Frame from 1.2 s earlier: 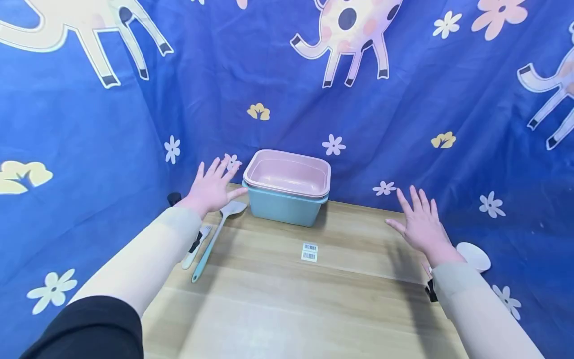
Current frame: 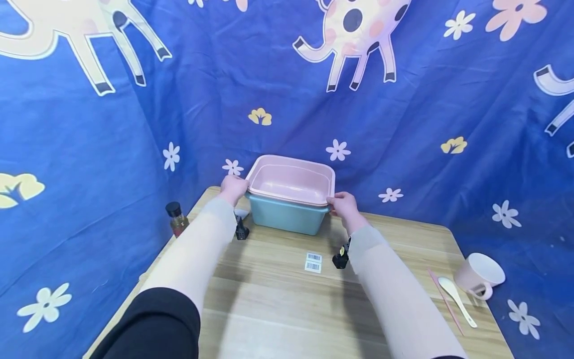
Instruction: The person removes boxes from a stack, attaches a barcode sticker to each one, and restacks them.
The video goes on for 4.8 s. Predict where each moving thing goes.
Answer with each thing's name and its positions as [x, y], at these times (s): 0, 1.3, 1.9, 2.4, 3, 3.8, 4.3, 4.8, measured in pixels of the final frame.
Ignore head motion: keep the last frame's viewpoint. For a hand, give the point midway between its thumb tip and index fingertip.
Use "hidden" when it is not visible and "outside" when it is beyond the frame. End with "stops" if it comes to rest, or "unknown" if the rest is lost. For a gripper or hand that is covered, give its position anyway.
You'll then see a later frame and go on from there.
pink plastic tub: [291, 182] [325, 150] [395, 177] [395, 210] [388, 223] stops
left hand: [230, 184] [256, 148] [331, 174] [339, 209] [334, 221] [304, 238] [287, 253] [291, 259]
right hand: [315, 198] [361, 164] [435, 185] [430, 222] [419, 238] [395, 218] [317, 257] [311, 262]

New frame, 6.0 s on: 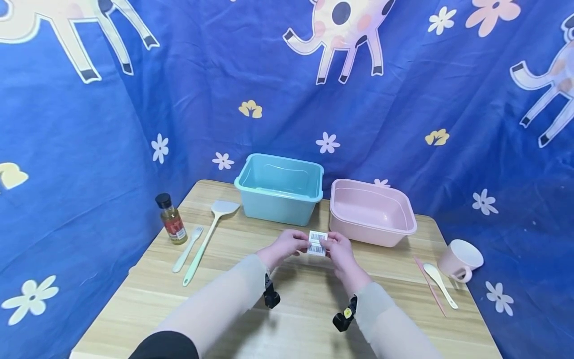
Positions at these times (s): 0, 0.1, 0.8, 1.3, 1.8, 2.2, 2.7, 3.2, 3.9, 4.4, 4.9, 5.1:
pale blue sticker backing sheet: [317, 243] [317, 244] [313, 240] [313, 243] [312, 247] [311, 247] [310, 246] [308, 244] [295, 257] [291, 260] stops
white barcode sticker: [317, 249] [316, 250] [311, 247] [311, 249] [311, 251] [311, 252] [309, 252] [307, 249] [295, 262] [290, 265] stops
left hand: [297, 245] [296, 245] [296, 241] [297, 242] [297, 242] [296, 243] [292, 244] [287, 242] [277, 255] [267, 253] [297, 237] [299, 236]

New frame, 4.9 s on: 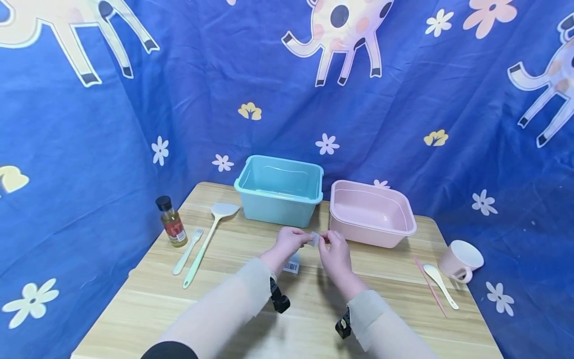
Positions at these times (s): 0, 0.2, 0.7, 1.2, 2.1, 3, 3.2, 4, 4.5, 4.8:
white barcode sticker: [316, 239] [314, 241] [311, 238] [307, 235] [284, 227] [276, 214] stops
left hand: [297, 238] [298, 237] [294, 237] [286, 237] [264, 229] [260, 216] [260, 215] stops
right hand: [305, 239] [303, 240] [297, 241] [301, 232] [276, 229] [268, 217] stops

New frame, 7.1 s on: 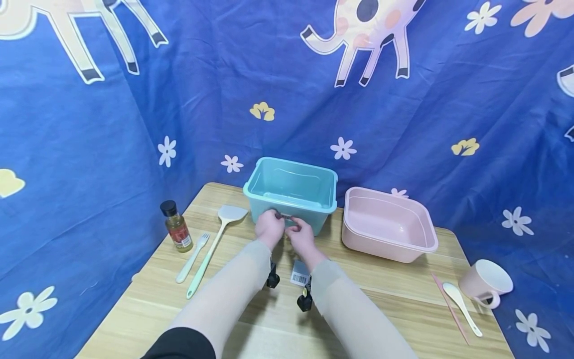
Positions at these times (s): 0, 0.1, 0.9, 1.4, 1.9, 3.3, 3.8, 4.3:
pale blue sticker backing sheet: [300, 272] [300, 272] [300, 272] [300, 272] [300, 272] [300, 272] [303, 278] [331, 273]
white barcode sticker: [300, 278] [300, 278] [300, 278] [300, 278] [300, 278] [300, 278] [303, 283] [329, 282]
left hand: [267, 219] [269, 219] [269, 219] [268, 222] [269, 221] [270, 250] [284, 275] [310, 271]
right hand: [273, 224] [273, 224] [274, 225] [274, 226] [275, 226] [290, 244] [296, 274] [313, 274]

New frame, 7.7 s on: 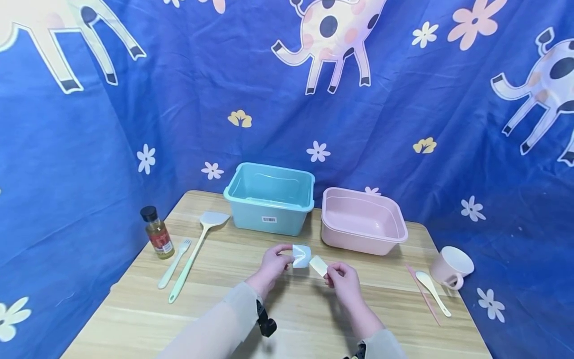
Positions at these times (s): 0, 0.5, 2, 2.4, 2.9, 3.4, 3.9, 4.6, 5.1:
pale blue sticker backing sheet: [301, 256] [291, 272] hidden hidden hidden hidden hidden [292, 267] [292, 267]
white barcode sticker: [318, 265] [321, 264] [320, 259] [317, 262] [317, 255] [322, 257] [332, 262] [355, 257] [361, 247]
left hand: [279, 256] [271, 271] [305, 270] [301, 262] [296, 250] [296, 253] [310, 259] [334, 258] [340, 253]
right hand: [312, 271] [314, 271] [308, 268] [309, 264] [306, 265] [314, 262] [323, 266] [348, 259] [352, 249]

